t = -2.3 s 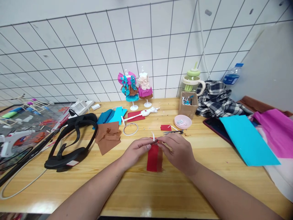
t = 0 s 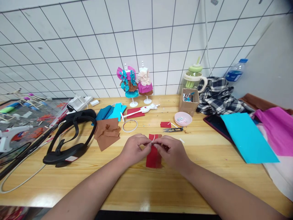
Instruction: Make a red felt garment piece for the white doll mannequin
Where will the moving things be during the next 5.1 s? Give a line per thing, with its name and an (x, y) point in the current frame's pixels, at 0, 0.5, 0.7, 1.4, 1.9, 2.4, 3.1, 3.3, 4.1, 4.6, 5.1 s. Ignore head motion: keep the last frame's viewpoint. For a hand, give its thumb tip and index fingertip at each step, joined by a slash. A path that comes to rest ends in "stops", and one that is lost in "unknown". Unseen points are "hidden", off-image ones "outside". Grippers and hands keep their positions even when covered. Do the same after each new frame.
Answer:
white tape backing strip: (153, 139) (153, 139) (153, 142) (153, 139) (153, 139) (153, 143) (160, 138) (158, 137) (167, 128) (166, 126) (166, 126)
left hand: (151, 144)/(154, 146) (149, 144)/(153, 148) (151, 145)/(152, 150) (152, 145)/(154, 149) (148, 146)/(154, 148) (150, 146)/(152, 151) (149, 147)/(154, 153) (148, 144)/(150, 151) (143, 140)/(143, 144) (142, 135)/(140, 140) (146, 143)/(145, 147)
right hand: (156, 145)/(152, 145) (156, 146)/(152, 144) (156, 145)/(153, 144) (157, 144)/(154, 145) (156, 146)/(152, 145) (156, 145)/(154, 146) (165, 137)/(165, 138) (167, 135)/(167, 136) (175, 128)/(173, 128) (160, 141)/(157, 133) (160, 141)/(156, 137)

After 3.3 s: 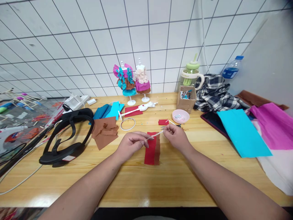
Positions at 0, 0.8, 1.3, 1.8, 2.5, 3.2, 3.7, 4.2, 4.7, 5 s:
black thread snips: (177, 126) (177, 126) (177, 126) (177, 126) (177, 126) (167, 128) (172, 124) (162, 148) (162, 146) (159, 142)
white tape backing strip: (155, 135) (165, 126) (163, 123) stops
clear adhesive strip: hidden (147, 135) (147, 134) (150, 138) (152, 141) hidden hidden (151, 137) stops
left hand: (146, 142)/(148, 148) (140, 137)/(141, 142) (140, 133)/(138, 137) (143, 140)/(143, 144) (155, 143)/(155, 146) (146, 135)/(151, 140) (143, 131)/(146, 138) (151, 141)/(151, 148) (152, 144)/(150, 151) (152, 144)/(150, 152)
right hand: (164, 132)/(165, 134) (173, 126)/(171, 125) (158, 138)/(155, 130) (157, 138)/(153, 135) (157, 141)/(153, 139) (167, 129)/(164, 128) (171, 127)/(172, 128) (156, 135)/(153, 145) (157, 135)/(155, 144) (156, 136)/(156, 144)

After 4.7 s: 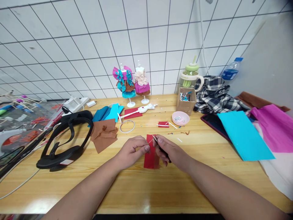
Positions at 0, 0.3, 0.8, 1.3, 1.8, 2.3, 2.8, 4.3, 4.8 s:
red and brown felt piece: (152, 153) (152, 153) (152, 153) (152, 153) (149, 145) (153, 137) (155, 156) (149, 164) (151, 164)
black thread snips: (162, 150) (159, 145) (159, 141) (171, 133) (180, 138) stops
left hand: (151, 147)/(150, 155) (152, 147)/(150, 156) (151, 147)/(149, 155) (153, 151)/(145, 124) (144, 142)/(136, 117) (151, 148)/(153, 130) (143, 140)/(143, 123) (147, 143)/(150, 133) (147, 144)/(151, 135)
right hand: (157, 139)/(154, 148) (155, 140)/(156, 148) (158, 137)/(159, 144) (170, 135)/(174, 133) (159, 151)/(155, 148) (158, 150)/(156, 148) (157, 152)/(152, 152) (156, 144)/(154, 141) (158, 144)/(154, 143)

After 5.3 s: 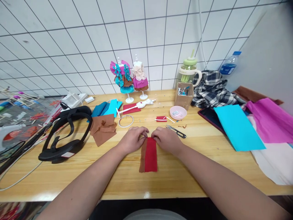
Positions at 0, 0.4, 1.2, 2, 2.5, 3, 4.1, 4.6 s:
left hand: (143, 138)/(149, 133) (144, 138)/(150, 133) (146, 136)/(151, 127) (147, 136)/(152, 127) (147, 135)/(150, 126) (148, 135)/(151, 126) (148, 137)/(150, 125) (150, 137)/(150, 125)
right hand: (156, 137)/(153, 138) (162, 136)/(156, 137) (170, 125)/(166, 123) (170, 123)/(169, 124) (152, 136)/(149, 136) (155, 136)/(151, 137) (153, 138)/(150, 137) (152, 136)/(150, 137)

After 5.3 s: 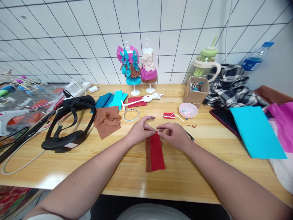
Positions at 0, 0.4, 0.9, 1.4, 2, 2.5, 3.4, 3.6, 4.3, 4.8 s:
red and brown felt piece: (155, 153) (156, 149) (155, 149) (155, 148) (155, 147) (155, 148) (157, 132) (158, 132) (157, 128) (160, 128)
left hand: (156, 133)/(154, 120) (155, 133)/(155, 121) (153, 132)/(157, 123) (152, 132)/(157, 125) (150, 132)/(155, 121) (141, 116)/(137, 107) (148, 128)/(146, 112) (157, 144)/(160, 125) (154, 137)/(159, 130) (155, 136)/(159, 128)
right hand: (159, 133)/(157, 129) (161, 133)/(160, 133) (163, 132)/(159, 131) (163, 134)/(159, 133) (161, 131)/(161, 131) (165, 126)/(165, 127) (164, 140)/(164, 140) (167, 142)/(165, 142) (164, 137)/(163, 137) (165, 136)/(164, 138)

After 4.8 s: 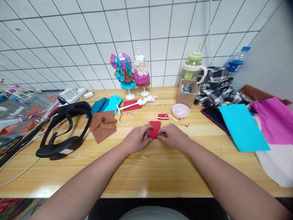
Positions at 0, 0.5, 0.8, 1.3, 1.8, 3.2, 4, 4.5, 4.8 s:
red and brown felt piece: (155, 130) (154, 129) (154, 129) (154, 129) (154, 129) (155, 155) (149, 152) (149, 156) (149, 156)
black thread snips: (173, 125) (173, 125) (173, 125) (173, 125) (173, 125) (173, 125) (174, 128) (164, 126) (157, 130)
left hand: (150, 138)/(154, 130) (150, 135)/(152, 128) (149, 136)/(152, 129) (150, 136)/(152, 124) (151, 135)/(153, 123) (154, 139)/(153, 126) (149, 138)/(152, 125) (150, 145)/(155, 135) (150, 146)/(155, 138)
right hand: (160, 137)/(159, 138) (160, 136)/(160, 139) (159, 134)/(161, 137) (161, 134)/(160, 130) (159, 136)/(157, 136) (157, 139)/(157, 141) (176, 130)/(179, 131) (163, 125)/(164, 130) (159, 128)/(159, 134)

